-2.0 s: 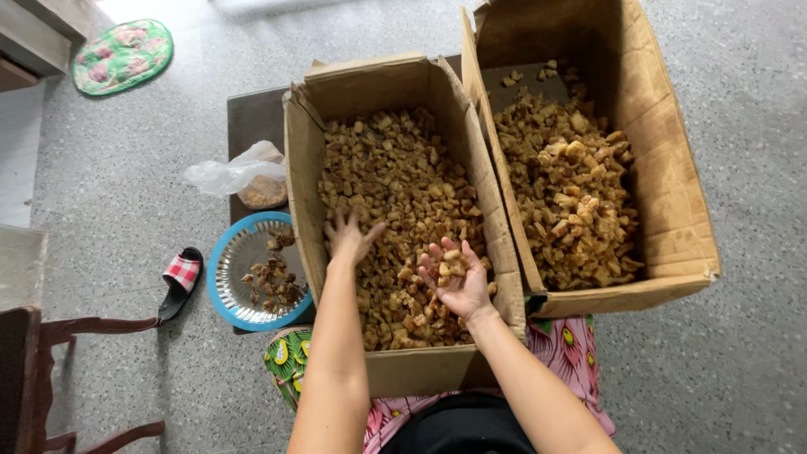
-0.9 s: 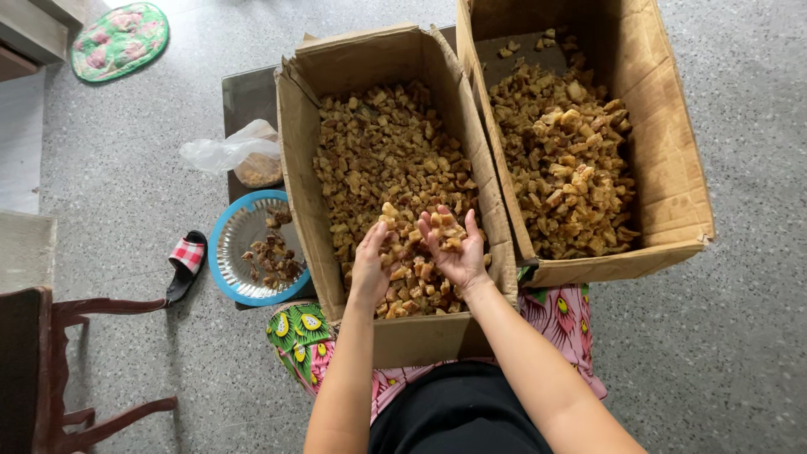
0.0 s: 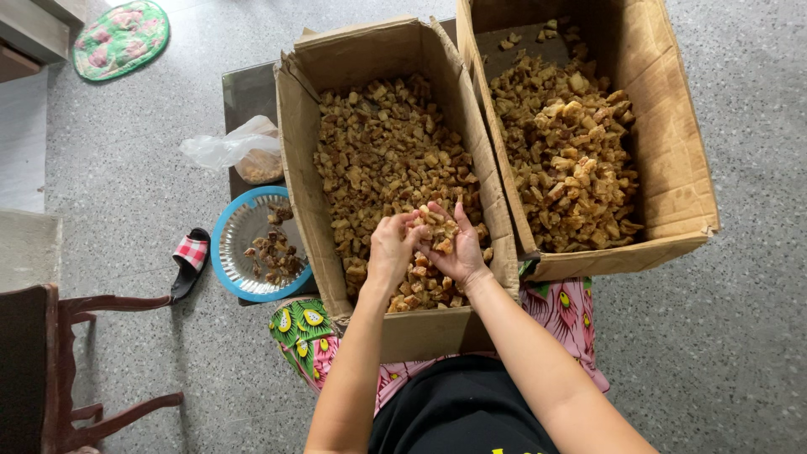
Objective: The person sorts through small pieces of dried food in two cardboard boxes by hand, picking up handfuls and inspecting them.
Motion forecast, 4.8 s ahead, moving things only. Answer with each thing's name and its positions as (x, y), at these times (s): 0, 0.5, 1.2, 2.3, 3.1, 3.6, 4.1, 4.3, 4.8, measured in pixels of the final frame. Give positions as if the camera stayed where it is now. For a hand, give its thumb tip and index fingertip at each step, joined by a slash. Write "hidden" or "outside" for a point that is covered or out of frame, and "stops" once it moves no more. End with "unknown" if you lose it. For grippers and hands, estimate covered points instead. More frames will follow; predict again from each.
handful of dried food pieces: (438, 231) (423, 242) (439, 239) (435, 231) (438, 233) (448, 228) (440, 234) (432, 238) (431, 244)
left hand: (419, 230)/(413, 218) (411, 225)/(406, 215) (437, 225)/(440, 210) (391, 202)/(407, 199) (415, 213)/(433, 201) (444, 246)/(437, 230) (422, 233)/(430, 225) (415, 232)/(416, 220) (423, 233)/(420, 224)
right hand: (461, 200)/(431, 202) (422, 226)/(415, 224) (449, 208)/(432, 213) (459, 207)/(430, 207) (455, 206)/(423, 210) (456, 205)/(430, 201) (450, 213)/(434, 211) (439, 219)/(424, 217) (429, 224)/(417, 225)

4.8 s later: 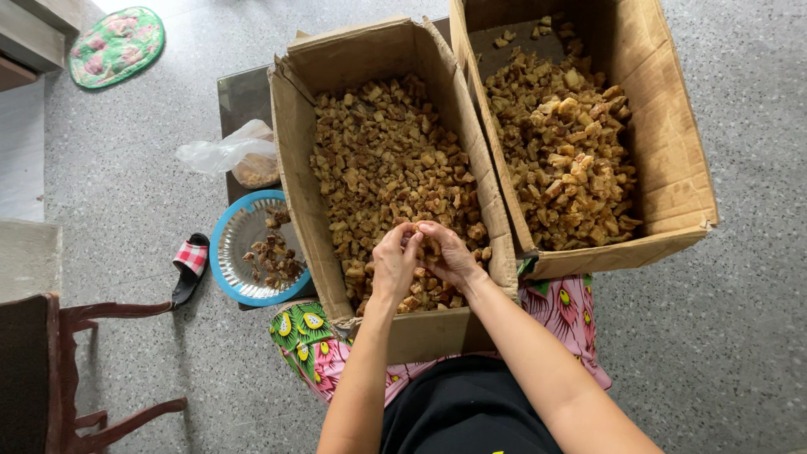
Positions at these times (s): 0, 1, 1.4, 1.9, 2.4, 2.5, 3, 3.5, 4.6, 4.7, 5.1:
handful of dried food pieces: (427, 246) (435, 234) (456, 221) (567, 122) hidden hidden hidden hidden hidden hidden hidden
left hand: (419, 235)/(415, 226) (370, 228)/(366, 214) (357, 234)/(350, 223) (356, 236)/(349, 224) (362, 234)/(355, 221) (360, 238)/(353, 225) (343, 293)/(333, 282) (350, 318)/(340, 309) (446, 277)/(428, 241) (432, 265)/(410, 234) (404, 252)/(394, 226)
right hand: (424, 225)/(413, 227) (445, 213)/(435, 209) (471, 195)/(454, 197) (606, 86)/(598, 85) (559, 205)/(602, 139) (553, 198)/(592, 130) (508, 163)/(512, 94) (479, 62)/(501, 12) (528, 152)/(535, 129) (499, 157)/(497, 143) (430, 204)/(425, 198)

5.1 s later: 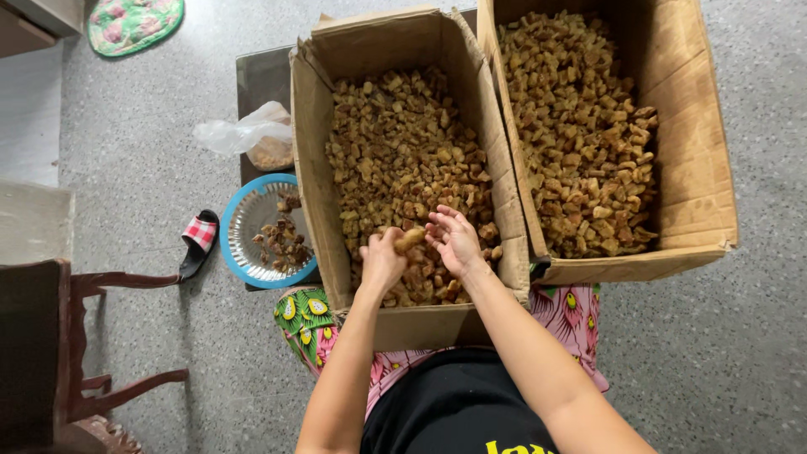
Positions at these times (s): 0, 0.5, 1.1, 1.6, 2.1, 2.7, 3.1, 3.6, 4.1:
handful of dried food pieces: (406, 240) (428, 235) (429, 242) stops
left hand: (412, 261)/(404, 233) (397, 218)/(397, 199) (402, 217)/(410, 204) (404, 218)/(410, 206) (413, 240)/(408, 223) (412, 241)/(409, 235) (387, 232)/(378, 214) (400, 231)/(407, 223) (393, 228)/(408, 221)
right hand: (442, 215)/(438, 208) (456, 214)/(435, 213) (455, 210)/(417, 215) (450, 210)/(422, 212) (449, 211)/(421, 211) (450, 210)/(421, 211) (456, 208)/(427, 208) (446, 216)/(420, 211) (459, 208)/(422, 209)

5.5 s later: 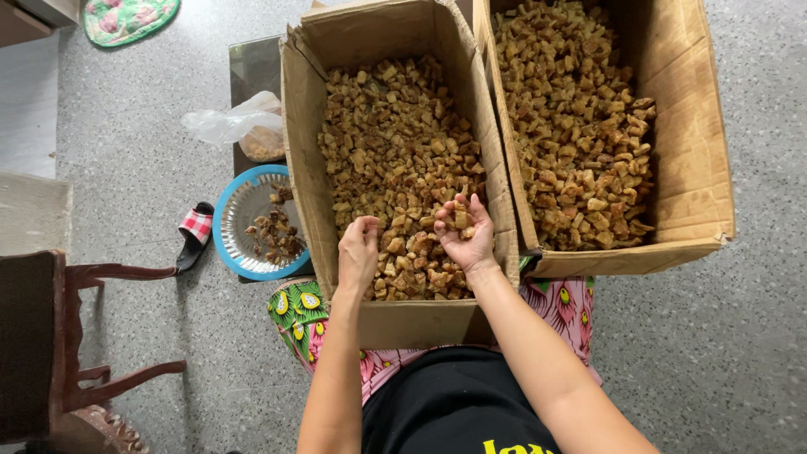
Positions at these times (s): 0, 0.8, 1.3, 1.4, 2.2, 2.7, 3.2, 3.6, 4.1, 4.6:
handful of dried food pieces: (460, 219) (454, 221) (435, 225) (436, 225) (436, 227) (434, 231) (436, 228) (440, 225) (441, 227) (532, 178)
left hand: (374, 227)/(376, 222) (401, 232)/(400, 228) (408, 219)/(405, 196) (406, 217)/(403, 194) (405, 215)/(406, 206) (378, 205)/(396, 202) (406, 212)/(405, 187) (372, 219)/(369, 208) (381, 225)/(378, 215) (390, 234)/(385, 221)
right hand: (474, 195)/(460, 197) (460, 201)/(452, 202) (462, 196)/(431, 196) (463, 196)/(432, 197) (463, 197)/(429, 198) (466, 196)/(428, 201) (464, 197)/(424, 197) (452, 202)/(434, 197) (457, 200)/(436, 199) (560, 155)/(538, 156)

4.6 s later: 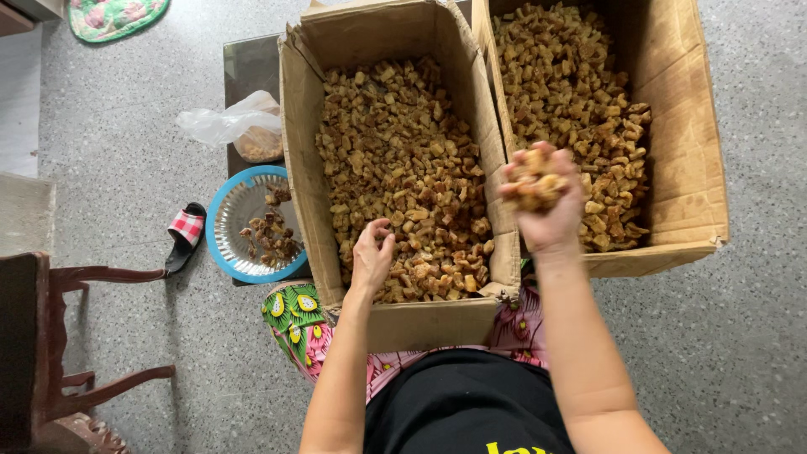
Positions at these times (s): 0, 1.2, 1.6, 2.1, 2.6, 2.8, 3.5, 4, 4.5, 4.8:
handful of dried food pieces: hidden hidden (412, 225) (437, 227) (441, 230) (430, 231) (422, 233) (421, 233) (431, 235) (435, 240)
left hand: (390, 235)/(384, 221) (410, 265)/(404, 239) (407, 220)/(399, 195) (410, 215)/(410, 197) (418, 233)/(415, 219) (402, 221)/(405, 211) (403, 222)/(401, 220) (393, 224)/(400, 221) (405, 227)/(403, 210) (425, 248)/(430, 224)
right hand: (562, 157)/(541, 158) (442, 212)/(440, 206) (436, 205)/(417, 204) (460, 197)/(424, 199) (452, 203)/(423, 195) (440, 210)/(423, 203) (411, 228)/(402, 231) (412, 230)/(409, 238) (438, 209)/(412, 208) (443, 203)/(409, 210)

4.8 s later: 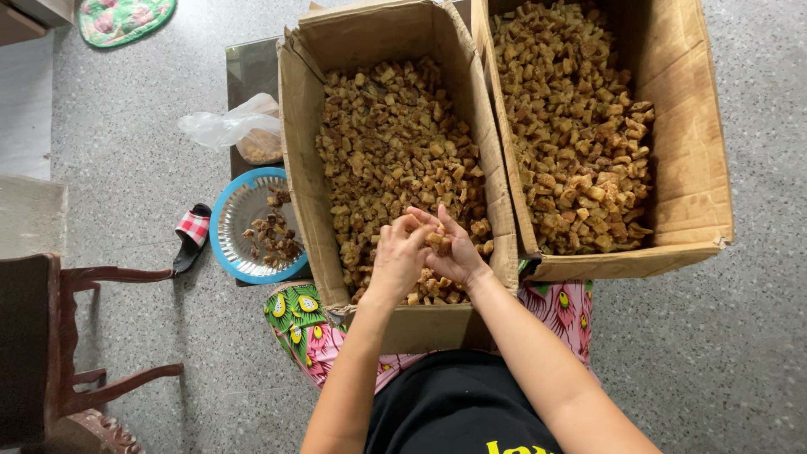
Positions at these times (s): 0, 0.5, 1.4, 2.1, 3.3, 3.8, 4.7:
handful of dried food pieces: (436, 242) (420, 236) (416, 237) (437, 231) hidden hidden hidden
handful of dried food pieces: hidden hidden hidden hidden hidden (419, 262) (432, 237)
left hand: (426, 250)/(431, 227) (397, 228)/(411, 238) (395, 227)/(405, 224) (402, 226)/(398, 208) (440, 291)/(418, 252) (423, 277)/(412, 256) (405, 234)/(420, 194)
right hand: (444, 205)/(410, 212) (437, 210)/(413, 217) (425, 224)/(407, 231) (456, 210)/(428, 206) (464, 195)/(464, 187) (443, 213)/(445, 205) (454, 202)/(417, 204)

